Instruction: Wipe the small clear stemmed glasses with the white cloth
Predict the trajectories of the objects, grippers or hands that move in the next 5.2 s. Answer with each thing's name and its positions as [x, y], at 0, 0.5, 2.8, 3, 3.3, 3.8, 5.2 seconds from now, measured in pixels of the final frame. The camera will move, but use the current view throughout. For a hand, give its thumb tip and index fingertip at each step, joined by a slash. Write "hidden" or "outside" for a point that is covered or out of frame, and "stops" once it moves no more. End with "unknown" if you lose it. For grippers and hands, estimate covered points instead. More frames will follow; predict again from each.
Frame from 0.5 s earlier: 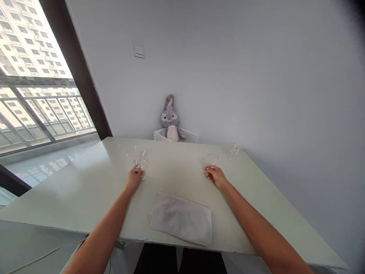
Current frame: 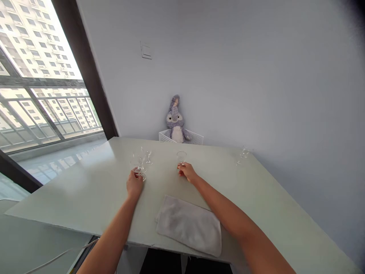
white cloth: [189, 225] [189, 225] [189, 225] [189, 225] [189, 225] [189, 225] [183, 231]
small clear stemmed glass: [181, 161] [156, 153] [151, 148] [151, 148] [151, 148] [150, 148] [147, 150]
small clear stemmed glass: [243, 157] [243, 157] [178, 157] [159, 171] [138, 183] [134, 185] [131, 180]
right hand: [178, 167]/[178, 165] [155, 158]/[155, 157] [176, 164]/[175, 162] [158, 179]/[156, 176] [146, 188]/[141, 183] [154, 155]/[154, 151] [183, 223]/[174, 223]

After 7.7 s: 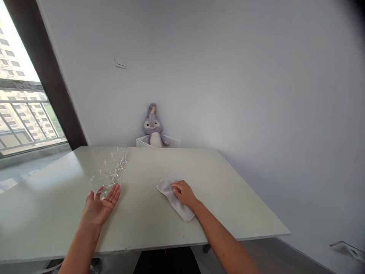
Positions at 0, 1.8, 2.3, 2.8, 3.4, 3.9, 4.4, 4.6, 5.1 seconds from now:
white cloth: [175, 200] [198, 164] [204, 191] [199, 191] [169, 187] [165, 190] [159, 190] [166, 185] [167, 187]
small clear stemmed glass: [100, 186] hidden [134, 215] [168, 182] [167, 171] [166, 175] [164, 174] [166, 172] [167, 173]
right hand: [174, 190]/[170, 187] [197, 159]/[197, 156] [200, 185]/[198, 180] [202, 180]/[194, 177] [171, 174]/[168, 174] [166, 182]/[166, 182] [161, 187]/[162, 180] [169, 175]/[168, 176] [170, 178]/[168, 176]

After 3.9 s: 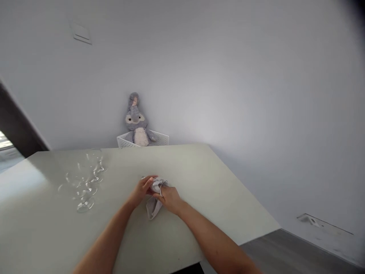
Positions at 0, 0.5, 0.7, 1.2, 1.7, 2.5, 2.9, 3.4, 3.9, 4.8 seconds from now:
right hand: [154, 194]/[155, 191] [148, 202]/[150, 190] [158, 184]/[156, 184] [159, 188]/[157, 186] [159, 188]/[158, 186] [156, 194]/[154, 190] stops

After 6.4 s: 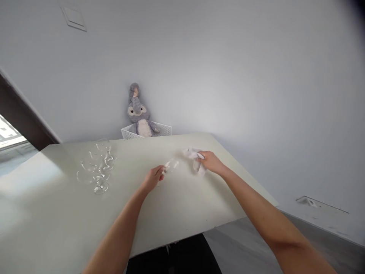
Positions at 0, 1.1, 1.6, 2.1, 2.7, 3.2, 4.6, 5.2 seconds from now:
white cloth: [195, 159] [159, 174] [170, 181] [164, 176] [171, 187] [163, 169] [161, 206] [161, 206]
small clear stemmed glass: [171, 165] hidden [161, 166] [156, 167] [163, 166] [151, 166] [175, 160] [206, 139]
right hand: [197, 161]/[194, 162] [164, 164]/[162, 161] [166, 170]/[164, 175] [168, 173]/[166, 171] [165, 179]/[166, 181] [167, 172]/[165, 162] [176, 163]/[175, 163] [203, 143]/[204, 143]

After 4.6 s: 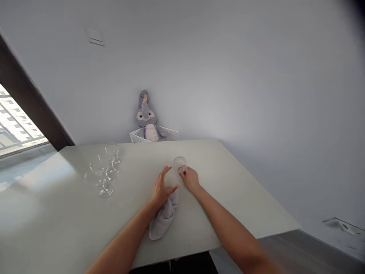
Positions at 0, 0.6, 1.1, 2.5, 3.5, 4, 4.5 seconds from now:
white cloth: [164, 216] [164, 216] [164, 216] [179, 175] [180, 179] [182, 189] [179, 190]
small clear stemmed glass: [180, 167] [214, 146] stops
small clear stemmed glass: [98, 182] [98, 182] [98, 182] [98, 180] [162, 170] [165, 170] [158, 169]
left hand: [178, 185]/[169, 168] [171, 181]/[170, 172] [167, 178]/[167, 172] [85, 187]/[96, 184] [163, 165]/[162, 164] [169, 172]/[165, 165] [163, 169]/[158, 165]
right hand: [181, 170]/[180, 169] [211, 149]/[211, 150] [209, 156]/[210, 156] [184, 167]/[184, 163] [179, 172]/[179, 166] [181, 168]/[179, 172] unknown

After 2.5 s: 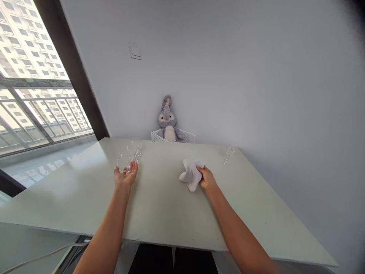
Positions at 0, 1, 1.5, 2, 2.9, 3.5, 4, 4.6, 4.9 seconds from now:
white cloth: [191, 174] [191, 178] [192, 188] [189, 188] [184, 188] [182, 186] [183, 181] [183, 178] [179, 184]
small clear stemmed glass: [124, 165] [176, 167] [179, 167] [173, 165] [180, 169] [180, 168] [179, 170] [180, 170] [180, 168]
left hand: [116, 169]/[123, 168] [177, 162]/[176, 161] [182, 168]/[179, 163] [177, 165]/[173, 161] [182, 169]/[180, 165] [181, 167]/[184, 165] [181, 167]/[184, 164] [180, 166]/[185, 167] [182, 169]/[184, 164]
right hand: [196, 167]/[197, 164] [191, 170]/[191, 165] [194, 167]/[191, 170] unknown

